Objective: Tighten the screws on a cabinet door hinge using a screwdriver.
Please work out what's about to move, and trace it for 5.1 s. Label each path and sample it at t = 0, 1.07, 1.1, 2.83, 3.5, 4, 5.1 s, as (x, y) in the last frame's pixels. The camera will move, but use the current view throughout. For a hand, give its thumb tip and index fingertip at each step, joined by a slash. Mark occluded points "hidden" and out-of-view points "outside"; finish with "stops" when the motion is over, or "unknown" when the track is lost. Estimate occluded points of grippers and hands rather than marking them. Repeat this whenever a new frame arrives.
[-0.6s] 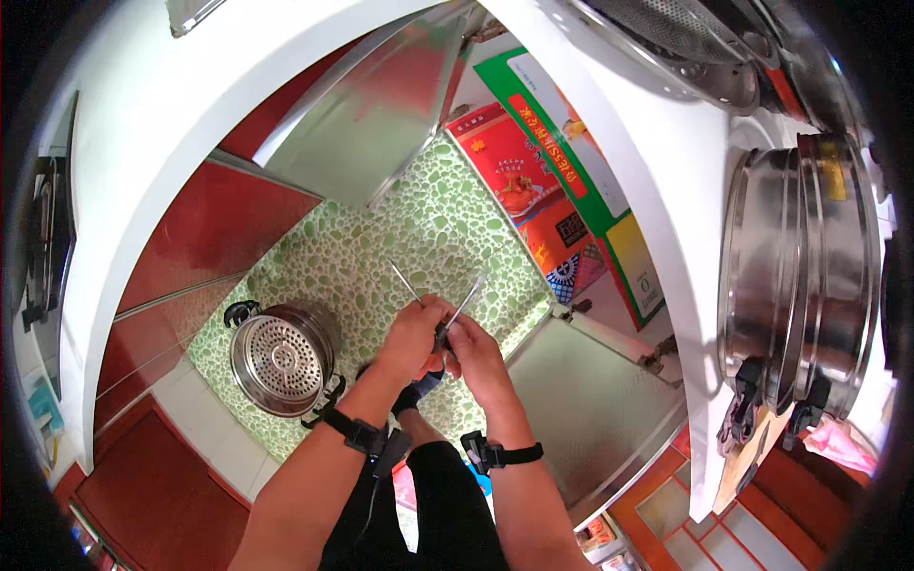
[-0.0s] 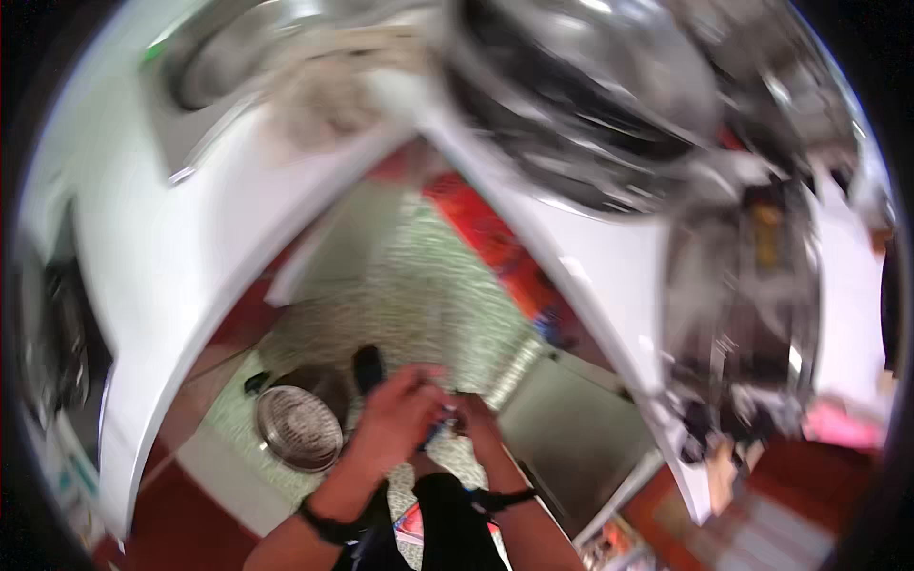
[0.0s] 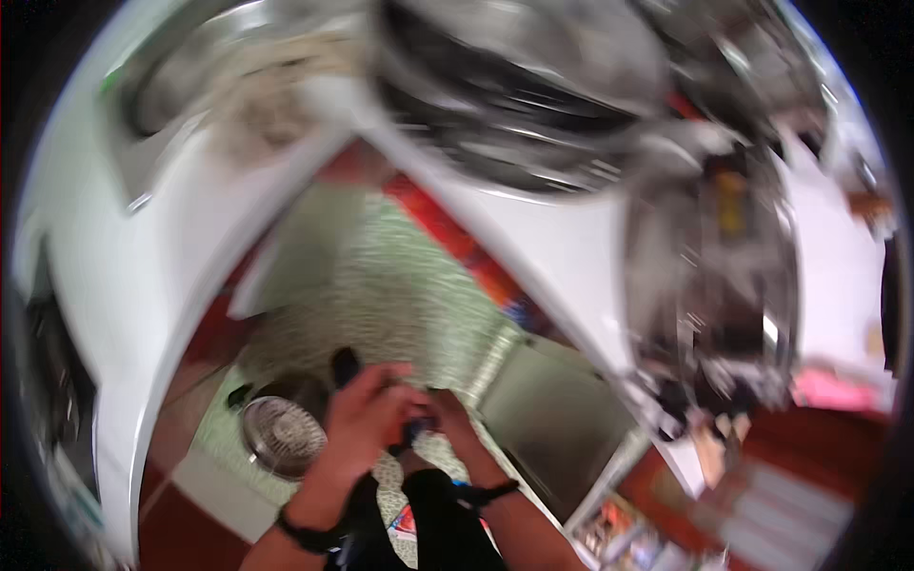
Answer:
black and yellow screwdriver: (432, 399) hidden hidden (419, 319) (414, 241) (400, 220) (390, 229)
red cabinet door with metal backing: (297, 243) (297, 243) (297, 243) (288, 303) (291, 292) (283, 280) (270, 297)
left hand: (401, 390)/(409, 375) (693, 457)/(704, 426) (695, 453)/(705, 423) (290, 342)/(301, 331) (341, 371)/(344, 365) (332, 357)/(333, 337) (330, 358)/(328, 345)
right hand: (432, 394)/(427, 403) (401, 499)/(398, 498) (401, 500)/(400, 500) (416, 314)/(410, 313) (411, 223)/(405, 233) (391, 224)/(394, 229) (387, 242)/(389, 226)

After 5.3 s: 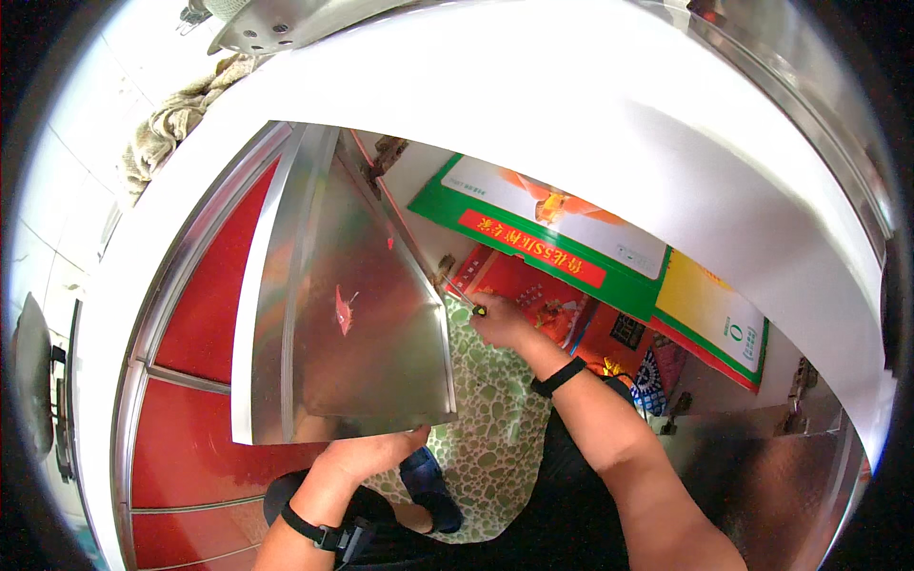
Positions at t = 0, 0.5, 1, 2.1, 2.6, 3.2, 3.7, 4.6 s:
black and yellow screwdriver: (471, 305) (471, 311) (530, 384) (639, 270) (647, 268) (648, 260) (638, 260) (567, 285)
red cabinet door with metal backing: (347, 297) (360, 295) (450, 250) (513, 241) (496, 236) (488, 225) (499, 234) (493, 256)
left hand: (422, 426)/(416, 417) (438, 419)/(432, 402) (506, 415)/(481, 372) (497, 416)/(484, 397) (501, 407)/(495, 385) (515, 298)/(473, 260) (539, 266)/(429, 193) (570, 324)/(439, 231)
right hand: (472, 318)/(465, 301) (461, 327)/(463, 321) (485, 387)/(505, 334) (592, 262)/(605, 241) (591, 266)/(606, 253) (596, 266)/(610, 258) (625, 271)/(622, 244) (552, 309)/(533, 264)

